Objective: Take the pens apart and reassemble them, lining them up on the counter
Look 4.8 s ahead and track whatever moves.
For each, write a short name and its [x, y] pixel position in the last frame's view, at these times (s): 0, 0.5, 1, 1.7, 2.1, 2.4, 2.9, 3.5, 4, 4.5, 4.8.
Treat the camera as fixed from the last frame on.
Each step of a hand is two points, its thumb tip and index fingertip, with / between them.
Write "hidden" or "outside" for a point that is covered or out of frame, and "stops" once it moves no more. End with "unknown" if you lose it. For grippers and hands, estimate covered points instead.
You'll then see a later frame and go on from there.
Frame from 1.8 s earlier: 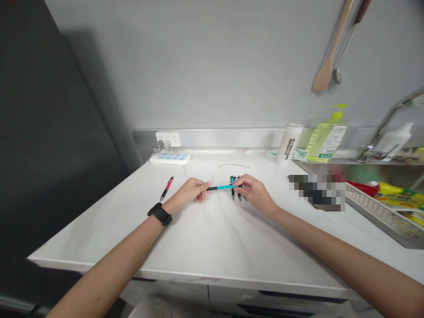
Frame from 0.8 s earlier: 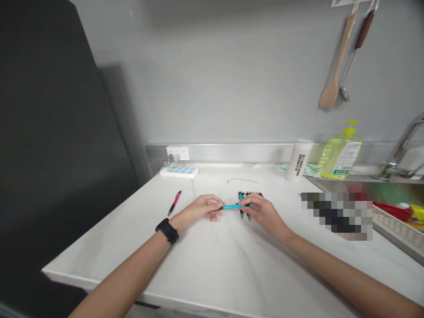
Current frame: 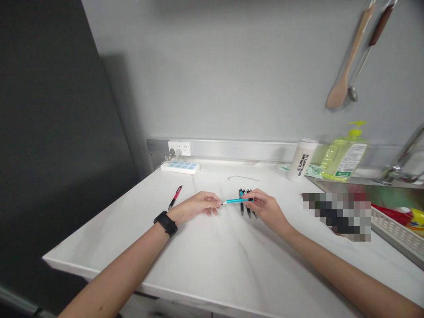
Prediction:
turquoise pen barrel: [237, 201] [241, 205] [239, 202] [239, 212] [233, 207] [232, 209] [232, 206] [232, 200] [244, 217] [240, 214] [239, 201]
thin white ink refill: [223, 203] [218, 205] [218, 204] [217, 201] stops
left hand: [221, 204]/[220, 206] [207, 205]/[211, 207] [207, 204]/[211, 205] [207, 202]/[208, 201] stops
right hand: [243, 200]/[241, 199] [245, 202]/[243, 202] [245, 199]/[246, 198] [245, 204]/[243, 199] [244, 206]/[242, 199] [244, 209]/[242, 201] [243, 208]/[244, 202] [243, 204]/[245, 200] [243, 202]/[245, 202] [243, 208]/[244, 202] [243, 215]/[246, 206]

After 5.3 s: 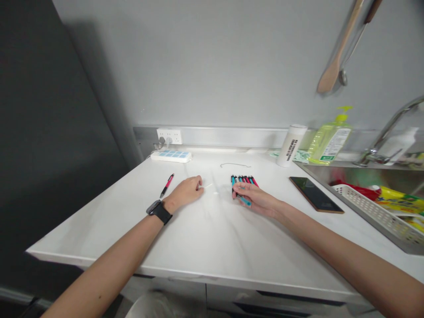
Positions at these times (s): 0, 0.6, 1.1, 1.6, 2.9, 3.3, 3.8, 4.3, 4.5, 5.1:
turquoise pen barrel: [244, 201] [236, 200] [236, 196] [223, 197] [224, 193] [224, 189] [231, 202] [229, 190] [230, 185] [232, 205]
right hand: [233, 191]/[236, 190] [233, 189]/[236, 188] [235, 188]/[236, 185] [235, 201]/[237, 193] [235, 188]/[237, 185] [235, 189]/[237, 185] [235, 188]/[236, 186] [236, 202]/[238, 191] [236, 201]/[240, 192] [235, 192]/[235, 189]

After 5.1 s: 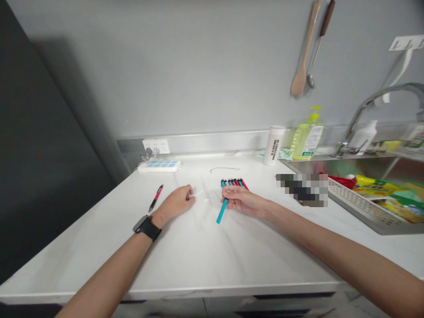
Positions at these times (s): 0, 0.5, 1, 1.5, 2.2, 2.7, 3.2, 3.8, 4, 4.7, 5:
turquoise pen barrel: [223, 211] [222, 206] [221, 186] [217, 204] [217, 202] [212, 203] [216, 201] [207, 202] stops
black pen grip with tip: [188, 197] [188, 197] [188, 196] [188, 196] [187, 196] [200, 207] [204, 210] [190, 196] [194, 198] stops
thin white ink refill: [198, 193] [199, 193] [199, 193] [199, 193] [200, 194] [212, 193] [225, 190] [226, 189] [225, 190] [230, 185] [229, 185]
left hand: [192, 198]/[192, 197] [192, 198]/[192, 197] [192, 198]/[192, 197] [192, 198]/[193, 197] [191, 199]/[193, 196] [210, 201]/[203, 198] [216, 206]/[208, 200] [196, 199]/[194, 196] [203, 202]/[203, 198] [203, 205]/[205, 200] [205, 204]/[207, 200]
right hand: [224, 197]/[224, 194] [223, 197]/[224, 193] [225, 206]/[226, 192] [224, 195]/[226, 189] [224, 192]/[226, 187] [219, 204]/[216, 200] [222, 187]/[225, 190] [226, 187]/[226, 188] [224, 187]/[223, 189] [228, 187]/[225, 189] [227, 190]/[223, 191]

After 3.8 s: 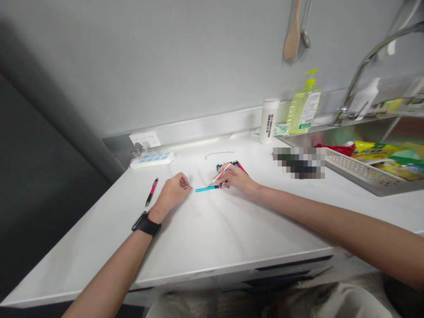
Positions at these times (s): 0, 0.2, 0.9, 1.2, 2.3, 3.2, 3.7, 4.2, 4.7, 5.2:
thin white ink refill: [221, 173] [219, 174] [223, 169] [223, 169] [213, 191] [211, 188] [208, 190] [209, 191] [212, 192] [212, 195]
left hand: [191, 187]/[189, 185] [198, 189]/[198, 185] [199, 193]/[201, 188] [200, 192]/[202, 187] [193, 193]/[194, 191] [190, 195]/[190, 194] [186, 198]/[189, 195] [188, 198]/[191, 194] [189, 198]/[189, 194] [182, 197]/[187, 194]
right hand: [219, 171]/[221, 172] [218, 172]/[217, 174] [221, 171]/[219, 173] [221, 175]/[217, 176] [213, 201]/[208, 189] [214, 190]/[212, 193] [213, 195]/[210, 198] [213, 193]/[209, 194] [214, 191]/[210, 193] [213, 196]/[209, 197]

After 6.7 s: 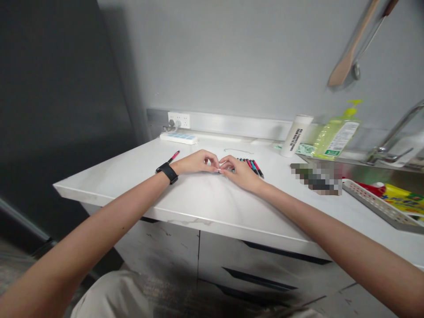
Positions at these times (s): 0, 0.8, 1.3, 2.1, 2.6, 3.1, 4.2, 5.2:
black pen grip with tip: [209, 164] [212, 159] [216, 162] [209, 163] [208, 163] [218, 162] [216, 154] [205, 160]
left hand: [220, 171]/[218, 171] [208, 164]/[210, 162] [213, 167]/[215, 164] [204, 165]/[206, 162] [205, 166]/[207, 163] [212, 165]/[214, 163] [215, 160]/[213, 157] [222, 166]/[220, 166]
right hand: [222, 171]/[219, 165] [229, 162]/[226, 162] [232, 161]/[225, 160] [226, 173]/[224, 174] [228, 170]/[224, 174] [231, 161]/[226, 162] [228, 170]/[222, 166] [222, 167]/[221, 165]

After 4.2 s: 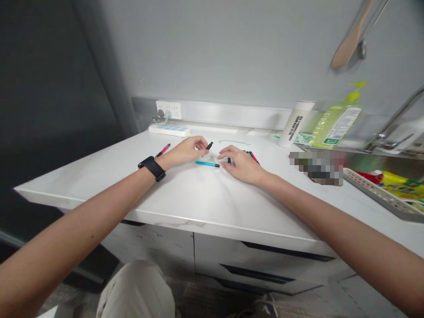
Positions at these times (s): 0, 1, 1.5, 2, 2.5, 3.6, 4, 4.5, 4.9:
turquoise pen barrel: [207, 164] [207, 164] [207, 164] [216, 148] [215, 147] [215, 145] [211, 159] [211, 167] [211, 167]
black pen grip with tip: [209, 146] [197, 154] [191, 157] [191, 157] [191, 157] [191, 157] [195, 154] [205, 151] [206, 152]
left hand: [208, 153]/[207, 149] [216, 159]/[214, 159] [203, 150]/[204, 153] [202, 146]/[203, 147] [204, 142]/[202, 143] [205, 147]/[205, 138] [197, 156]/[196, 154] [207, 156]/[206, 156] [206, 156]/[205, 156]
right hand: [223, 163]/[217, 160] [216, 160]/[215, 159] [217, 168]/[212, 172] [228, 156]/[223, 155] [226, 156]/[223, 154] [219, 159]/[215, 154] [217, 169]/[213, 164] [221, 163]/[217, 167] [227, 165]/[225, 170]

